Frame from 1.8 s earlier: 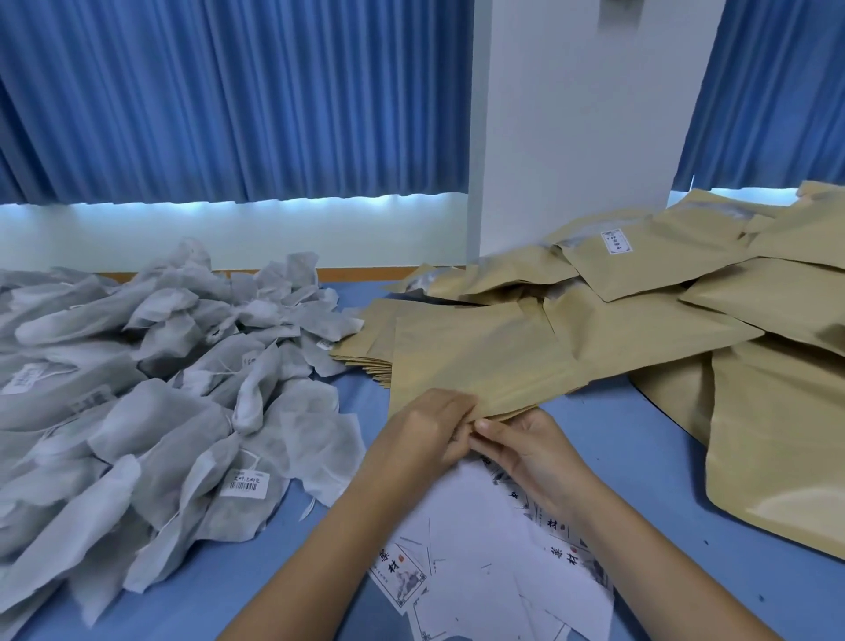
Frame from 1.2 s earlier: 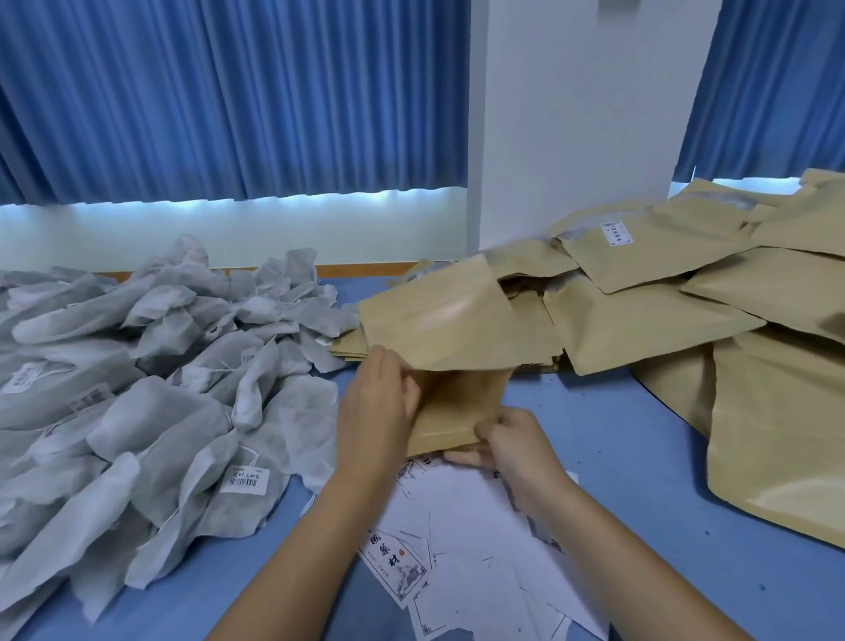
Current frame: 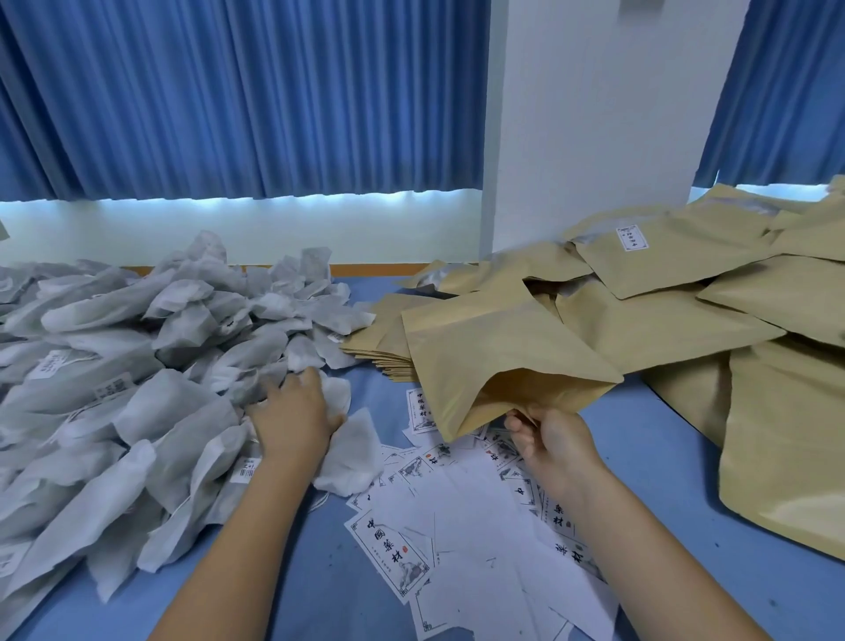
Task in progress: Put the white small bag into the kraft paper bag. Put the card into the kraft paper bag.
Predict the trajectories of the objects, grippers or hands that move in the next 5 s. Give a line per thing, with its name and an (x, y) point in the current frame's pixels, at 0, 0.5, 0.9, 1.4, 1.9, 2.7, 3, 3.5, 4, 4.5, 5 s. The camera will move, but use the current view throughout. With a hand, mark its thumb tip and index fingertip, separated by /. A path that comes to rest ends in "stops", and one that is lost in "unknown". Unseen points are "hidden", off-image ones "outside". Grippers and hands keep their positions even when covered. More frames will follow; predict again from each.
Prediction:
kraft paper bag: (499, 359) (482, 347) (484, 344) (499, 335) (496, 327) (468, 337) (483, 346) (473, 351) (480, 344) (444, 349) (465, 346)
small white sachet: (331, 395) (342, 388) (331, 357) (520, 427) (503, 361) (481, 367) (474, 369) (454, 377) hidden hidden hidden
small white sachet: (351, 456) (365, 460) (367, 451) (352, 448) (352, 448) (352, 448) (384, 451) (359, 414) (482, 422) (475, 380) (470, 350)
left hand: (341, 408)/(306, 378) (358, 413)/(321, 395) (333, 359)/(308, 346) (508, 439)/(521, 388) (466, 387)/(482, 345) (470, 403)/(490, 393) (356, 413)/(330, 409) (371, 448)/(314, 405) (465, 423)/(481, 379) (444, 365)/(445, 332) (342, 384)/(326, 367)
right hand: (524, 412)/(516, 403) (502, 383)/(489, 381) (499, 377)/(481, 373) (495, 393)/(480, 384) (486, 401)/(474, 404) (481, 415)/(472, 395) (480, 405)/(469, 396) (471, 404)/(458, 397) (486, 402)/(472, 398) (456, 425)/(450, 409) (483, 396)/(477, 384)

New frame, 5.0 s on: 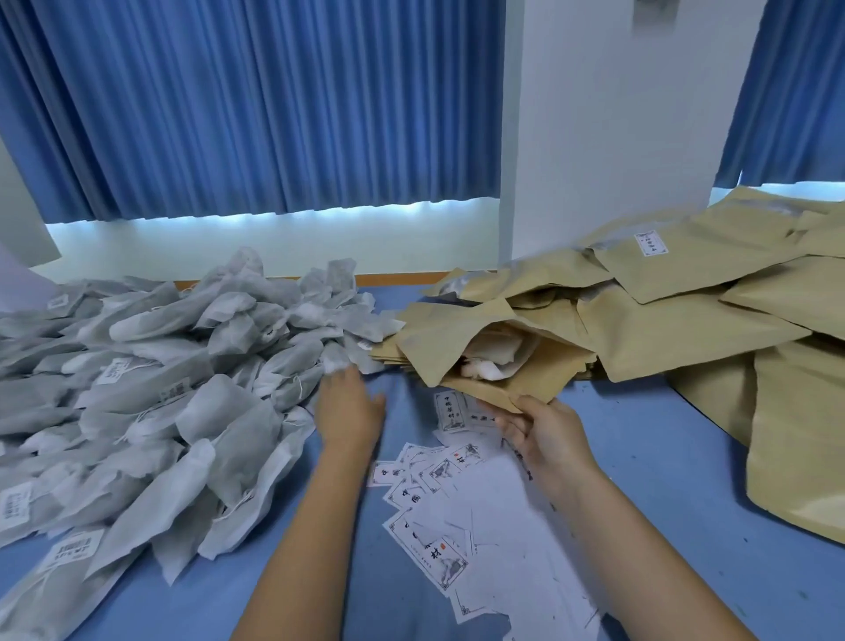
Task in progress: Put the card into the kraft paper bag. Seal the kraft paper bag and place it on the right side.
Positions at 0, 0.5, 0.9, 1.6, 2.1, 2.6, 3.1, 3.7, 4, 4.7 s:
kraft paper bag: (491, 350) (496, 346) (509, 344) (508, 344) (521, 352) (519, 355) (516, 347) (518, 347) (528, 350) (516, 366)
small white sachet: (330, 383) (386, 404) (420, 353) (495, 357) (533, 358) (532, 362) (527, 359) (521, 355) hidden hidden
white printed card: hidden hidden hidden hidden (512, 493) (503, 425) (541, 364) (497, 372) hidden hidden
left hand: (374, 387)/(358, 372) (406, 413)/(379, 382) (441, 372)/(423, 329) (531, 353)/(530, 335) (509, 509)/(512, 464) (485, 414)/(480, 421) (499, 376)/(510, 379) (471, 357)/(494, 312) (479, 401)/(524, 340) (495, 404)/(487, 403)
right hand: (509, 397)/(503, 386) (520, 393)/(519, 385) (522, 391)/(517, 381) (523, 403)/(522, 396) (542, 404)/(536, 397) (541, 409)/(538, 399) (525, 412)/(518, 393) (531, 401)/(510, 399) (535, 387)/(510, 374) (566, 396)/(560, 397)

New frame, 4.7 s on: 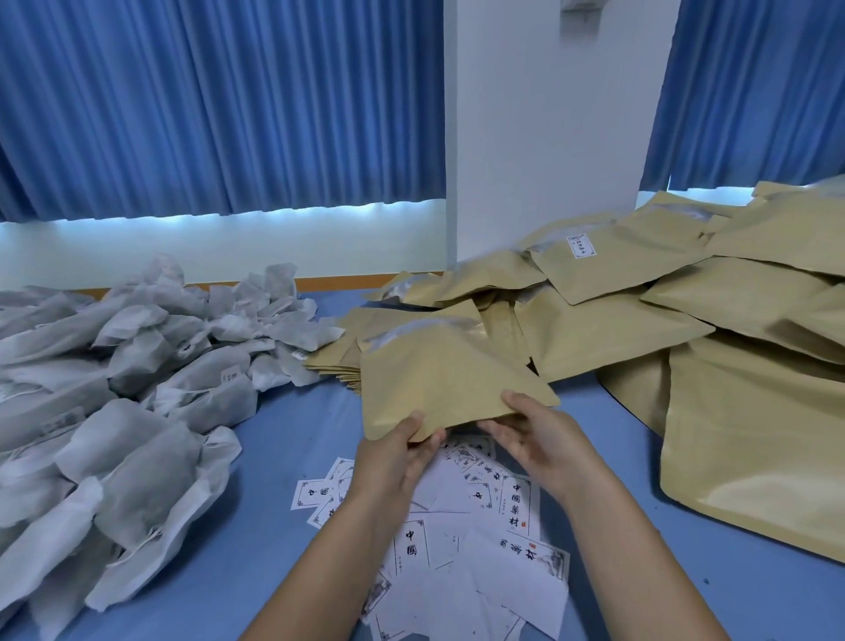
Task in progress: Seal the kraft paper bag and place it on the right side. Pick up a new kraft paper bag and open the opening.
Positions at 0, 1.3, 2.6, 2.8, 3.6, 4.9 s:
kraft paper bag: (446, 373) (458, 374) (459, 374) (459, 374) (455, 377) (424, 363)
left hand: (425, 413)/(419, 412) (427, 412)/(431, 422) (444, 421)/(435, 448) (445, 425)/(437, 451) (428, 438)/(426, 453) (342, 370)/(336, 342)
right hand: (494, 401)/(490, 402) (453, 422)/(459, 420) (494, 405)/(500, 402) (501, 404)/(508, 400) (523, 400)/(534, 395) (515, 384)/(510, 376)

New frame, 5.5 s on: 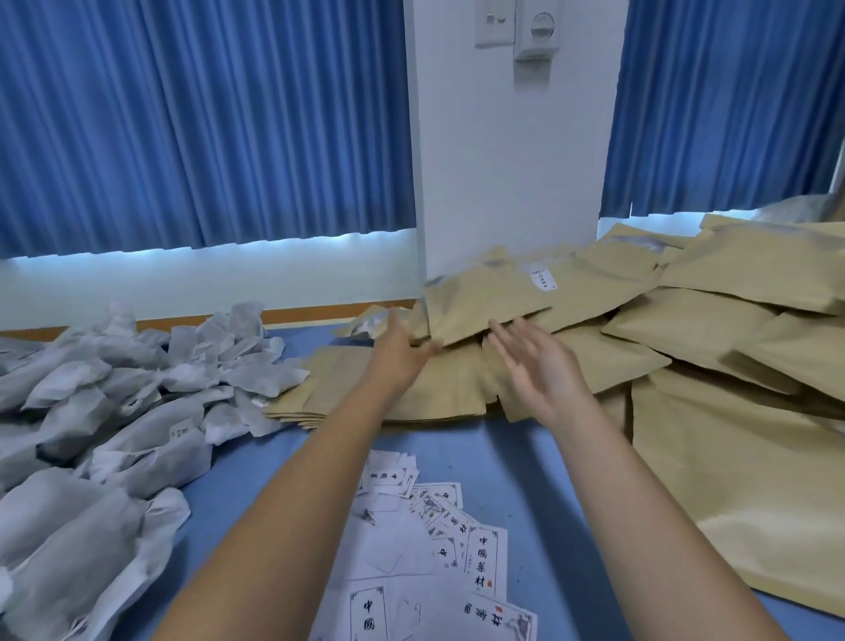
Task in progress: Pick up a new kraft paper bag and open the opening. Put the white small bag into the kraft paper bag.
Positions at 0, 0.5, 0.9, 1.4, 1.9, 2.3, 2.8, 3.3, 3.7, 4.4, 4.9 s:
kraft paper bag: (483, 296) (459, 290) stops
kraft paper bag: (383, 381) (388, 384) (376, 415) (351, 416) (345, 421) (357, 429) (350, 418) (348, 395) (382, 363) (403, 347) (412, 342)
small white sachet: hidden hidden hidden hidden hidden (240, 418) (240, 418) (240, 418) (240, 418) (285, 375) (277, 378)
left hand: (442, 339)/(404, 308) (374, 423)/(404, 412) (357, 477)/(390, 461) (378, 480)/(383, 469) (371, 473)/(386, 469) (377, 480)/(374, 485) (327, 452)/(319, 460) (279, 482)/(324, 432) (312, 357)/(326, 333) (284, 429)/(284, 369) (286, 419)/(286, 373)
right hand: (507, 325)/(503, 322) (487, 398)/(472, 422) (420, 459)/(396, 459) (384, 471)/(366, 467) (381, 478)/(362, 470) (390, 483)/(373, 481) (381, 489)/(364, 486) (428, 493)/(402, 439) (441, 417)/(428, 399) (451, 395)/(461, 376) (455, 392)/(467, 375)

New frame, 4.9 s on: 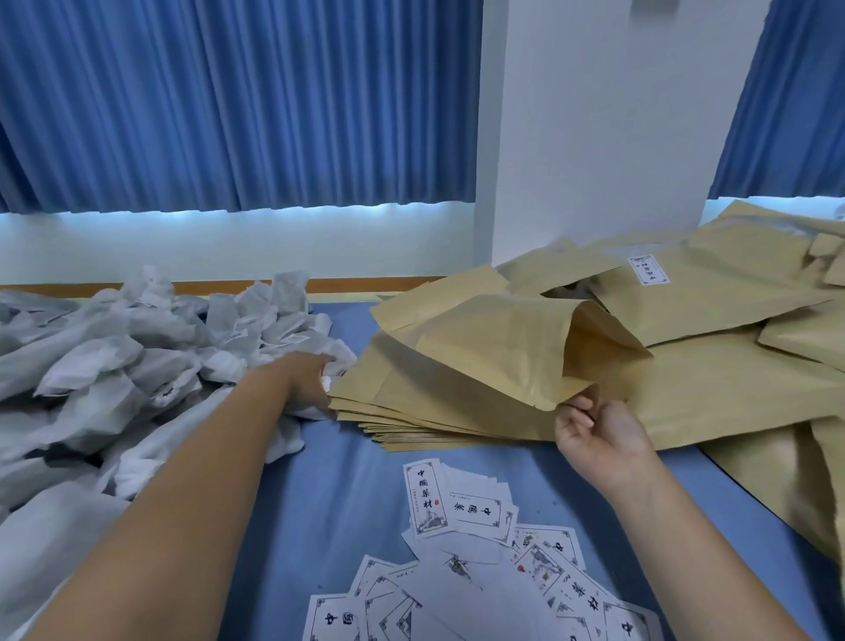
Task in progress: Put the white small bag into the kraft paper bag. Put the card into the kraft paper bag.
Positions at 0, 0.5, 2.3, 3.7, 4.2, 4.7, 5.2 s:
kraft paper bag: (508, 337) (514, 333) (455, 376) (502, 385) (542, 403) (556, 403) (552, 408)
small white sachet: (330, 365) (293, 334) hidden (516, 395) hidden hidden hidden
small white sachet: (195, 500) (195, 500) (195, 500) (627, 570) (585, 469) (561, 412) (587, 408)
white printed card: hidden hidden hidden hidden hidden (486, 582) (573, 430)
left hand: (341, 414)/(339, 358) (310, 324)/(288, 330) (476, 397)/(464, 388) (560, 537)/(598, 468) (584, 449)/(590, 408) (483, 590)/(485, 560) (552, 430)/(544, 437)
right hand: (567, 408)/(587, 389) (568, 411)/(586, 388) (493, 481)/(497, 408) (535, 478)/(512, 449) (563, 490)/(566, 470) (580, 471)/(562, 456) (567, 479)/(552, 446)

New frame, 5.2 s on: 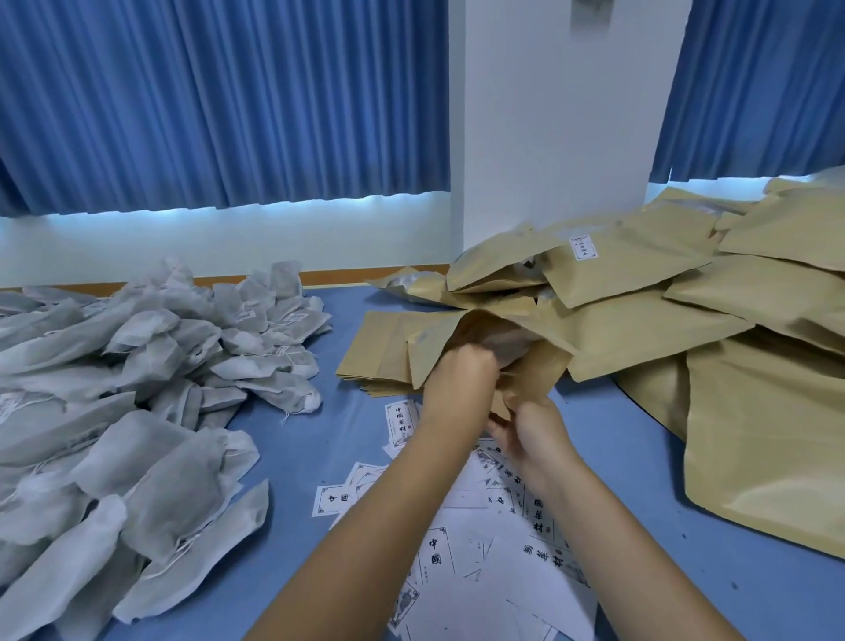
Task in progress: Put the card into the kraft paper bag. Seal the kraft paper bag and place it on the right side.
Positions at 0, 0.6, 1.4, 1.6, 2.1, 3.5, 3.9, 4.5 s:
kraft paper bag: (488, 349) (478, 352) (463, 363) (468, 366) (467, 364) (473, 364) (440, 373) (438, 372)
small white sachet: (508, 344) (475, 347) hidden hidden hidden hidden hidden hidden
white printed card: (502, 362) (467, 377) hidden hidden hidden hidden hidden hidden
left hand: (487, 363)/(482, 369) (472, 409)/(484, 388) (462, 458)/(475, 435) (468, 452)/(485, 433) (464, 456)/(474, 422) (499, 435)/(518, 452) (436, 410)/(440, 409) (432, 406)/(427, 395)
right hand: (499, 398)/(489, 376) (486, 411)/(475, 394) (475, 388)/(465, 396) (494, 379)/(470, 392) (495, 379)/(465, 377) (504, 383)/(493, 387) (500, 397)/(498, 396) (500, 398)/(503, 412)

